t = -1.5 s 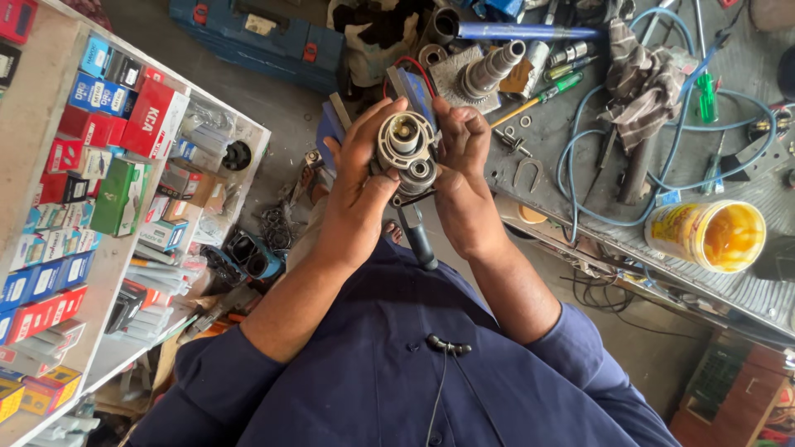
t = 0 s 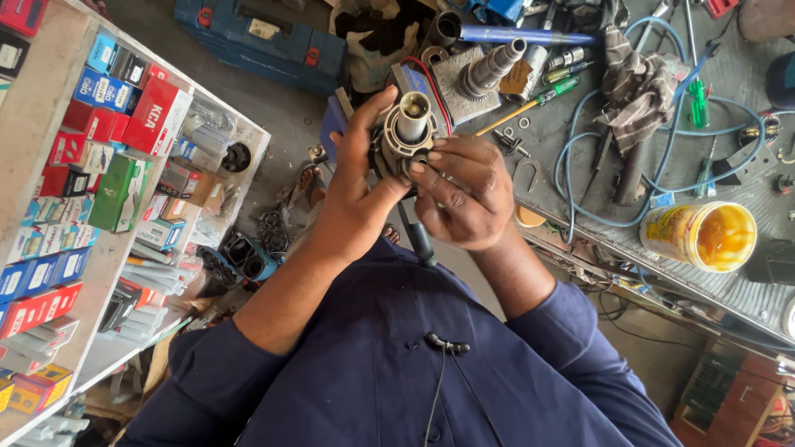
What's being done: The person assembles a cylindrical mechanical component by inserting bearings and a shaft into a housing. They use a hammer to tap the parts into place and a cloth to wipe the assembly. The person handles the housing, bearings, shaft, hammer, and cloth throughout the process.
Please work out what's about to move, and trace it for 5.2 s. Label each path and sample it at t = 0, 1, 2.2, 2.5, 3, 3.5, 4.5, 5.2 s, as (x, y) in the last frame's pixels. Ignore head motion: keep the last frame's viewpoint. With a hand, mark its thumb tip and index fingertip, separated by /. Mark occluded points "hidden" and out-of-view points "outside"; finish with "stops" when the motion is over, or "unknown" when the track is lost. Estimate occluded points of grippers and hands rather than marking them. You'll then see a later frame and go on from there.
short metal shaft with bearings: (420, 165) (403, 143) (399, 142) (396, 146) (404, 147) (403, 148) stops
left hand: (413, 175)/(388, 95) (380, 169)/(395, 155) (382, 170)/(379, 166) (364, 170)/(373, 156) (389, 176)/(408, 161) (397, 170)/(408, 151) (383, 173)/(397, 152) (390, 173)/(395, 157)
right hand: (423, 181)/(415, 168) (427, 155)/(415, 142) (419, 157)/(412, 145) (424, 163)/(411, 148) (424, 162)/(418, 150) (428, 160)/(416, 150) (412, 153)/(413, 149) (412, 151)/(416, 154)

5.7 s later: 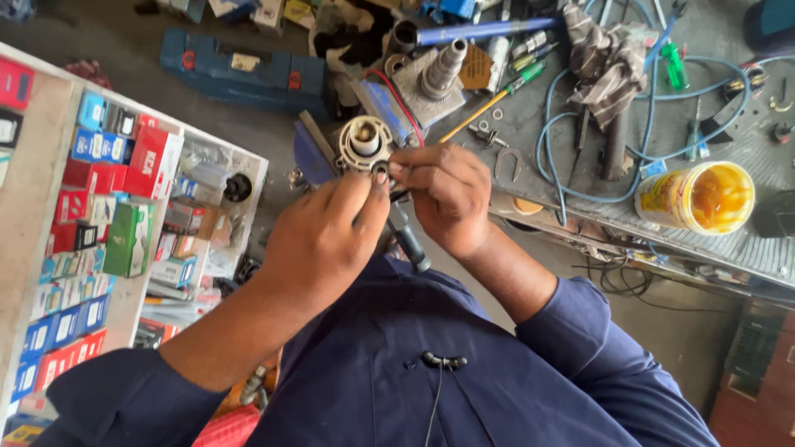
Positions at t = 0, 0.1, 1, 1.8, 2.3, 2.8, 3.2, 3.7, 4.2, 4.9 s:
short metal shaft with bearings: (381, 169) (382, 170) (387, 172) (389, 172) (389, 167) (398, 176) (416, 193) (446, 194) (456, 188) (437, 189)
left hand: (368, 209)/(378, 182) (373, 207)/(384, 180) (377, 212)/(385, 188) (377, 211)/(384, 191) (376, 201)/(385, 189) (344, 207)/(361, 194) (358, 203)/(340, 139) (420, 223)/(404, 123) (428, 187)/(430, 98) (415, 192)/(425, 106)
right hand: (403, 174)/(401, 177) (399, 175)/(402, 179) (397, 176)/(415, 187) (401, 180)/(413, 186) (398, 199)/(403, 175) (379, 178)/(417, 186) (393, 194)/(429, 191) (430, 198)/(460, 188) (460, 183)/(467, 170) (447, 186)/(462, 148)

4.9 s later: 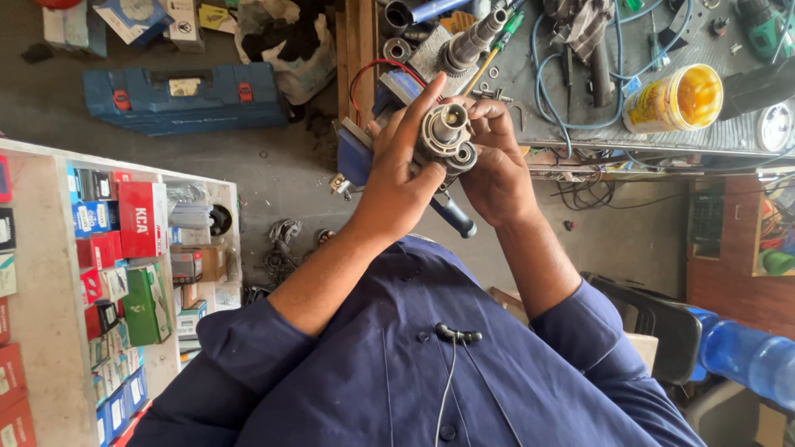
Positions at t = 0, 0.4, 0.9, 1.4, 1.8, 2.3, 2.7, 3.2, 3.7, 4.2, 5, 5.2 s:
short metal shaft with bearings: (462, 156) (457, 156) (452, 151) (457, 149) (461, 148) (490, 166) (496, 184) (492, 195) (493, 181) (483, 173) (461, 174) (453, 170)
left hand: (441, 165)/(437, 82) (439, 168)/(427, 79) (438, 139)/(451, 116) (449, 128)/(450, 100) (440, 126)/(448, 93) (429, 142)/(434, 94) (423, 155)/(429, 114) (422, 161)/(429, 121) (447, 187)/(459, 138) (424, 168)/(427, 122) (461, 196)/(460, 170) (456, 200)/(448, 185)
right hand: (470, 150)/(476, 112) (468, 153)/(474, 144) (446, 169)/(459, 149) (464, 151)/(466, 143) (493, 142)/(482, 143) (475, 191)/(514, 160) (481, 197)/(506, 169) (475, 206)/(503, 188) (473, 199)/(502, 171) (488, 181)/(507, 170) (469, 199)/(471, 160) (455, 192)/(459, 151)

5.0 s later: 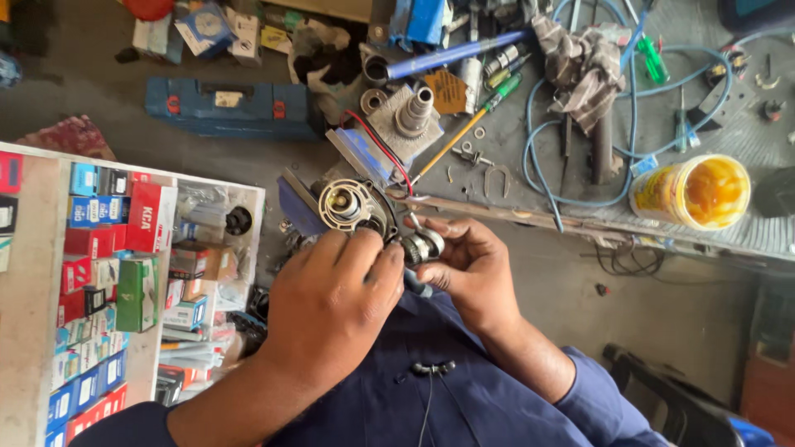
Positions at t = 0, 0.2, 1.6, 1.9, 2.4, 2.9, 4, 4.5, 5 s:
short metal shaft with bearings: (421, 245) (418, 238) (465, 233) (344, 346) (276, 323) (302, 335) (290, 376) (277, 370) (315, 296)
small greasy brass-coloured pin: hidden hidden hidden hidden hidden (344, 219) (264, 304) (258, 368) (441, 183)
left hand: (394, 277)/(393, 251) (391, 279)/(382, 264) (221, 286)/(244, 271) (270, 350)/(313, 311) (250, 319)/(268, 301) (278, 329)/(294, 314) (275, 380)/(281, 355) (261, 366)/(258, 336) (310, 295)/(308, 272)
right hand: (424, 273)/(436, 232) (417, 261)/(428, 218) (479, 260)/(468, 209) (339, 368)/(327, 317) (319, 264)/(324, 256) (343, 215)/(339, 212) (255, 294)/(255, 288) (270, 357)/(266, 346) (443, 198)/(453, 190)

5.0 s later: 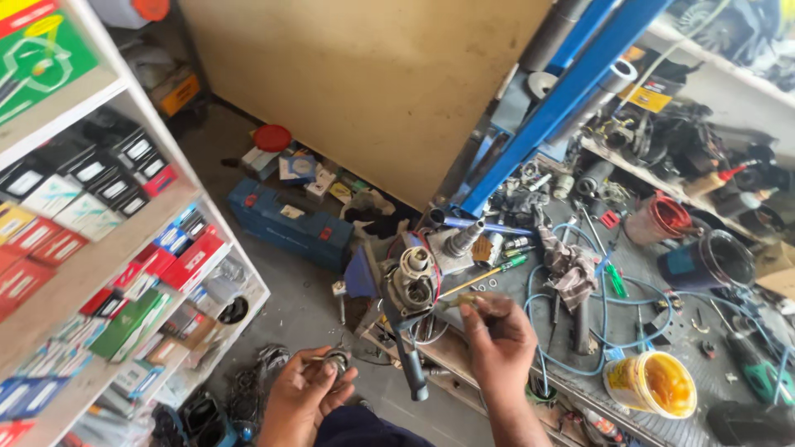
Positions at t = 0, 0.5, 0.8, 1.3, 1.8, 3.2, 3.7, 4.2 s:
short metal shaft with bearings: (334, 364) (346, 319) (361, 310) (363, 295) (361, 290) (434, 361) (457, 342) (471, 326)
small greasy brass-coloured pin: (468, 299) (442, 300) (439, 311) hidden hidden hidden hidden hidden
left hand: (335, 358)/(335, 343) (345, 323)/(348, 312) (358, 316)/(364, 306) (360, 300)/(367, 294) (359, 293)/(367, 286) (420, 362)/(418, 328) (447, 343)/(439, 325) (408, 322)/(407, 291)
right hand: (467, 311)/(476, 307) (442, 311)/(450, 308) (438, 319)/(446, 315) (434, 317)/(440, 314) (426, 332)/(439, 314) (431, 394)/(454, 391) (458, 373)/(478, 358) (468, 347)/(488, 332)

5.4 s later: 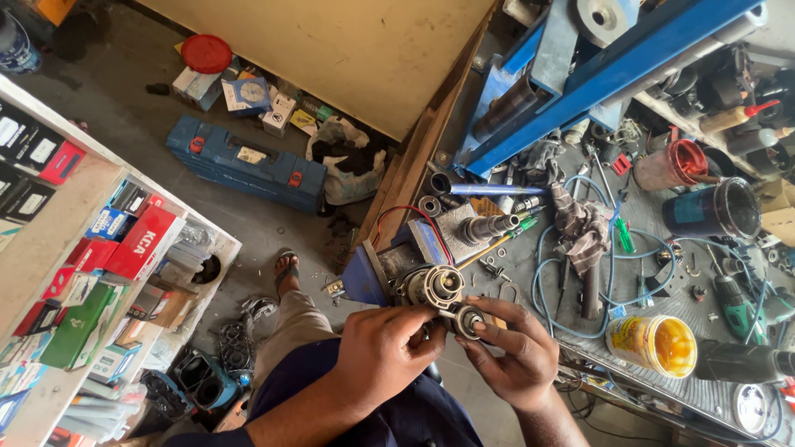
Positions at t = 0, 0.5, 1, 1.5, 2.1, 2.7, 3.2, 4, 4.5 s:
left hand: (441, 327)/(432, 321) (442, 331)/(434, 318) (444, 338)/(430, 310) (427, 320)/(420, 308) (432, 324)/(427, 309) (433, 321)/(428, 321) (423, 314)/(417, 309) (432, 321)/(430, 324) (438, 315)/(421, 312)

